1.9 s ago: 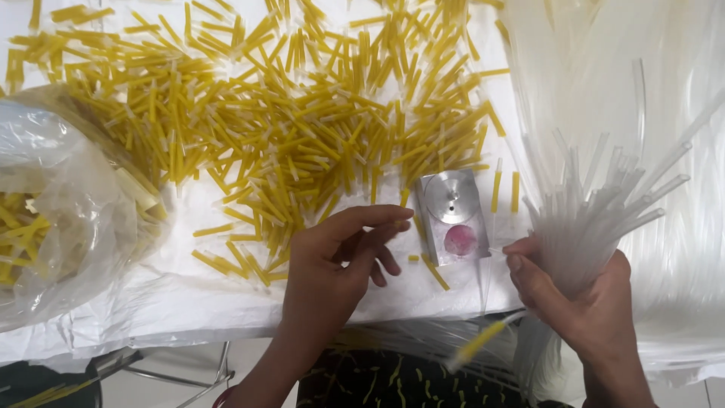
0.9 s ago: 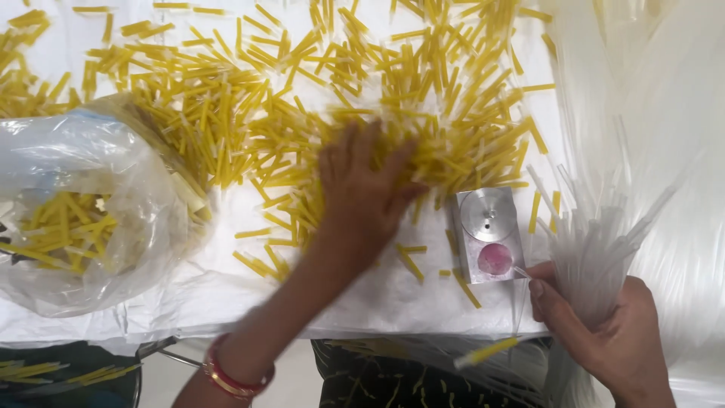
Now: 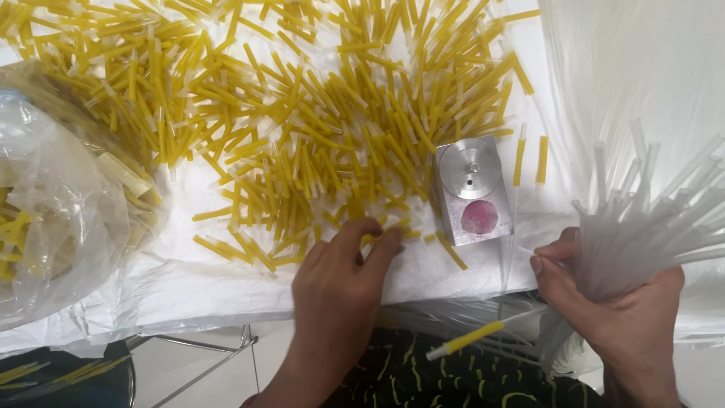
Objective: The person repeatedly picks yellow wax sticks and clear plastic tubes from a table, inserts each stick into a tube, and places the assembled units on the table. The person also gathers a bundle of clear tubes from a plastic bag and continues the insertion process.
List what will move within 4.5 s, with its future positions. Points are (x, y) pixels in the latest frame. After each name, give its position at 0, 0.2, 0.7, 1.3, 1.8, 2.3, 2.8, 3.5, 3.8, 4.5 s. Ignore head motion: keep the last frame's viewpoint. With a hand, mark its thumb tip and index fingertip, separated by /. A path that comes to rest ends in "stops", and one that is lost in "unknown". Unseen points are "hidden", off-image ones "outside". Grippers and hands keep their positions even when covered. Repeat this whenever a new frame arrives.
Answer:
bundle of clear plastic tubes: (629, 244) (626, 245) (594, 239) (552, 305) (539, 269) (473, 331) (463, 353) (554, 224) (599, 250) (539, 275)
clear tube with yellow tip: (471, 337) (468, 332) (443, 307) (426, 337) (435, 327) (400, 357) hidden hidden hidden hidden
left hand: (380, 258)/(394, 233) (379, 249)/(387, 223) (424, 279)/(440, 244) (438, 286)/(453, 267) (444, 289)/(460, 278) (391, 351)/(403, 335) (429, 349)/(430, 324) (369, 249)/(365, 237) (401, 253)/(402, 237) (437, 272)/(445, 260)
right hand: (541, 265)/(553, 253) (543, 265)/(557, 247) (515, 257)/(516, 236) (573, 320)/(511, 260) (480, 288)/(473, 281) (510, 295)/(480, 288) (478, 360)/(452, 321) (520, 238)/(532, 212) (523, 256)/(524, 236) (486, 293)/(491, 271)

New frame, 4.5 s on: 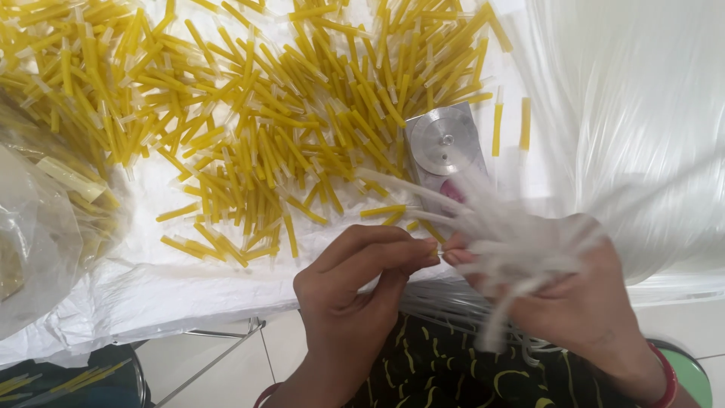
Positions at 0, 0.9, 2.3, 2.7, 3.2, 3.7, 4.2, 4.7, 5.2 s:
bundle of clear plastic tubes: (523, 249) (504, 277) (538, 285) (534, 235) (486, 312) (599, 208) (607, 212) (566, 263) (468, 279)
yellow stick: hidden hidden hidden hidden hidden hidden (399, 194) (437, 250) hidden
left hand: (413, 256)/(420, 243) (443, 296)/(442, 281) (425, 261)/(421, 243) (414, 268)/(427, 252) (420, 312)/(418, 288) (366, 215)/(382, 186) (381, 226)/(393, 199) (429, 257)/(428, 237) (420, 281)/(422, 248)
right hand: (469, 273)/(473, 248) (477, 308)/(470, 282) (465, 281)/(464, 246) (461, 268)/(449, 252) (496, 295)/(479, 267) (514, 223)/(518, 208) (518, 224)/(515, 204) (477, 268)/(479, 244) (453, 287)/(453, 233)

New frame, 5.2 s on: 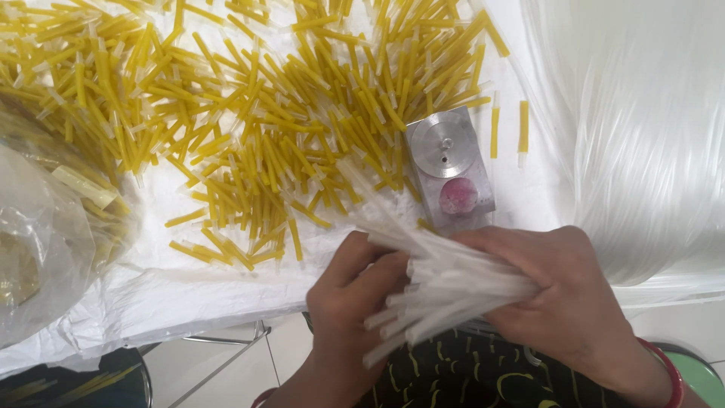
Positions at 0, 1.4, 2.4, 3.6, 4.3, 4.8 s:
bundle of clear plastic tubes: (464, 283) (498, 303) (557, 212) (524, 225) (582, 216) (575, 235)
yellow stick: hidden hidden (410, 228) (436, 245) hidden hidden
left hand: (418, 286)/(419, 253) (400, 302)/(404, 280) (397, 229)/(393, 214) (416, 265)/(429, 248) (337, 226)/(355, 199) (406, 254)/(404, 229)
right hand: (451, 291)/(449, 238) (473, 326)/(450, 297) (499, 226)/(505, 199) (456, 256)/(449, 256) (501, 232)/(509, 223) (488, 247)/(490, 230)

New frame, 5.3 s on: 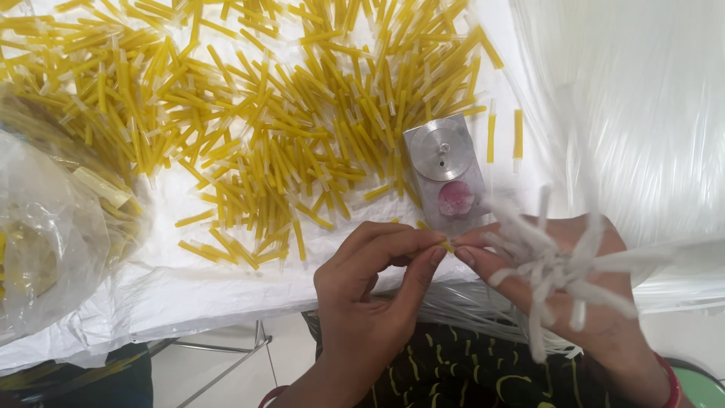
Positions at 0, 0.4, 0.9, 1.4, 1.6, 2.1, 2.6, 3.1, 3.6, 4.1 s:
bundle of clear plastic tubes: (557, 266) (536, 223) (491, 246) (521, 255) (580, 217) (579, 227) (573, 249) (513, 227) (517, 234) (478, 289)
left hand: (435, 252)/(434, 235) (421, 249)/(435, 232) (426, 277)/(438, 264) (412, 281)/(421, 262) (376, 205)/(375, 195) (426, 241)/(425, 222) (429, 249)/(423, 233) (415, 252)/(423, 239) (429, 270)/(437, 257) (416, 299)/(419, 276)
right hand: (483, 264)/(479, 233) (468, 251)/(463, 239) (470, 272)/(469, 263) (462, 293)/(449, 279) (500, 226)/(503, 214) (487, 239)/(485, 224) (481, 251)/(475, 233) (452, 261)/(443, 234) (460, 260)/(449, 264) (468, 318)/(453, 297)

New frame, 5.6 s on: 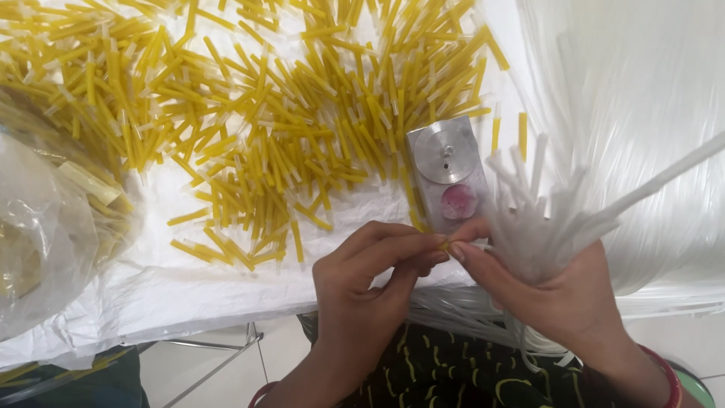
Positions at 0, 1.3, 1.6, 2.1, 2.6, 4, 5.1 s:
bundle of clear plastic tubes: (538, 236) (583, 244) (583, 211) (575, 242) (597, 275) (560, 236) (559, 268)
left hand: (427, 254)/(433, 232) (414, 254)/(427, 235) (393, 205)/(399, 195) (423, 239)/(435, 217) (440, 245)/(442, 226) (425, 263)/(428, 253) (431, 251)/(430, 235)
right hand: (468, 249)/(465, 237) (498, 254)/(492, 244) (518, 215)/(524, 204) (501, 244)/(488, 219) (550, 217)/(502, 226) (481, 283)/(480, 261) (478, 269)/(470, 243)

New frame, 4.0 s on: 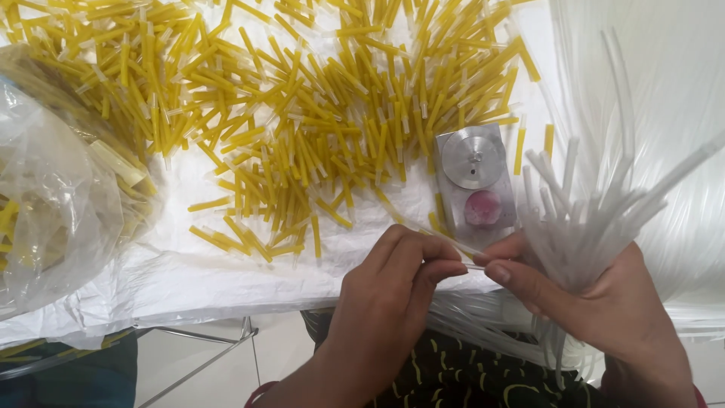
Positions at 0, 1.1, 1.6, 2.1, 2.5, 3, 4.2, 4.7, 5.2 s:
bundle of clear plastic tubes: (578, 244) (575, 276) (542, 230) (499, 273) (619, 208) (597, 232) (540, 245) (566, 253) (628, 230)
left hand: (441, 264)/(445, 254) (448, 252)/(449, 236) (435, 251)/(445, 236) (449, 283)/(453, 269) (386, 145)/(375, 143) (456, 225)/(455, 211) (442, 264)/(461, 248) (411, 315)/(410, 307) (361, 207)/(373, 184)
right hand: (494, 287)/(493, 265) (491, 273)/(484, 246) (470, 253)/(464, 248) (482, 305)/(473, 287) (534, 214)/(542, 205) (508, 232)/(505, 213) (472, 263)/(469, 264) (522, 250)/(507, 247) (529, 249)/(533, 240)

